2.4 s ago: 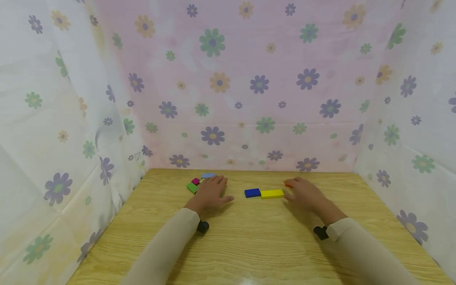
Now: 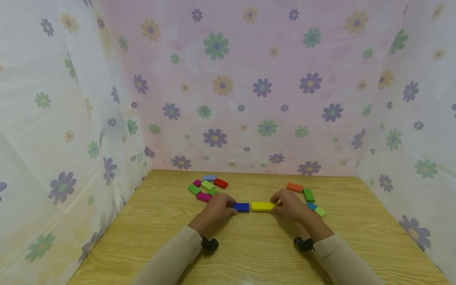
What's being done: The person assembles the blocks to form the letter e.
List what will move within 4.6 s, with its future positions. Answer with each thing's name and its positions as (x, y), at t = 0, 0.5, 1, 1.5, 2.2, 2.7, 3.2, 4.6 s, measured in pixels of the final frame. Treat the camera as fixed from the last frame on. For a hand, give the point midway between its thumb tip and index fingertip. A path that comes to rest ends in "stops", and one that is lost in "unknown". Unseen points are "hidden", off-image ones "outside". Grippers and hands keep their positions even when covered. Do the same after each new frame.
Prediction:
dark blue block: (242, 207) (243, 213) stops
long yellow block: (263, 207) (264, 213) (265, 217) stops
left hand: (242, 209) (242, 215) (242, 219) stops
right hand: (276, 208) (277, 214) (277, 219) (276, 220) (276, 220) (275, 219) (276, 219) (286, 203)

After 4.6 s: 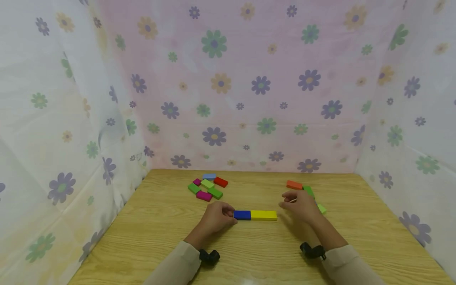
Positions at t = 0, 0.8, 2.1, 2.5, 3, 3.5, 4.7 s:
green block: (309, 192) hidden (309, 191) (308, 187) (296, 187) (285, 193) (276, 201)
right hand: (285, 201) (306, 186) (315, 195) (314, 191) (303, 191) (292, 198) (284, 206)

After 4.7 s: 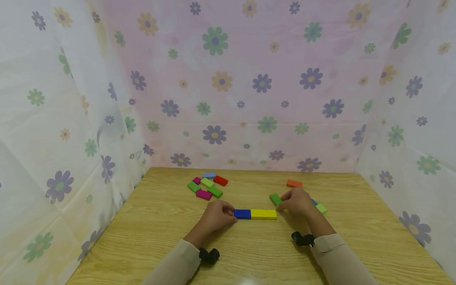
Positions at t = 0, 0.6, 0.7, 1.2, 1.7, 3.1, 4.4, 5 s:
right hand: (284, 205) (283, 205) (283, 205) (282, 206) (281, 206) (281, 207) (286, 194) (296, 179)

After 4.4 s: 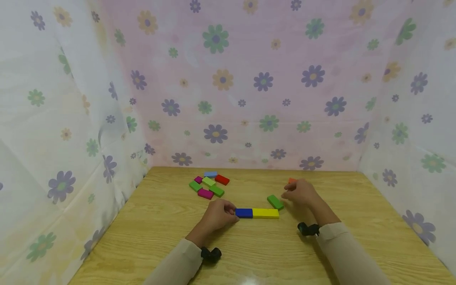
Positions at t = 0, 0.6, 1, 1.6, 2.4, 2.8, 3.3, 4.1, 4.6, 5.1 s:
orange block: (292, 181) (292, 181) (292, 181) (296, 184) (292, 181) (286, 181) (280, 182) (266, 186) (261, 189) (260, 192)
right hand: (288, 193) (297, 178) (305, 181) (308, 185) (300, 184) (294, 185) (287, 186) (274, 189) (269, 192) (269, 194)

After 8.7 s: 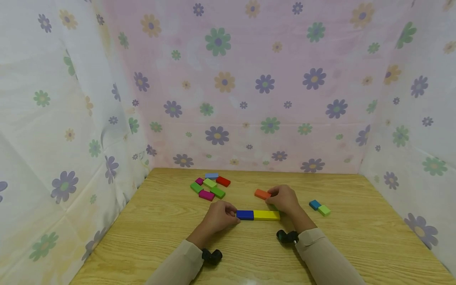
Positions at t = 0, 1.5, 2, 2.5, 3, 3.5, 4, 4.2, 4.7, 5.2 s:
left hand: (243, 218) (243, 218) (243, 219) (243, 218) (243, 218) (243, 218) (244, 216) (240, 205) (226, 194) (227, 185)

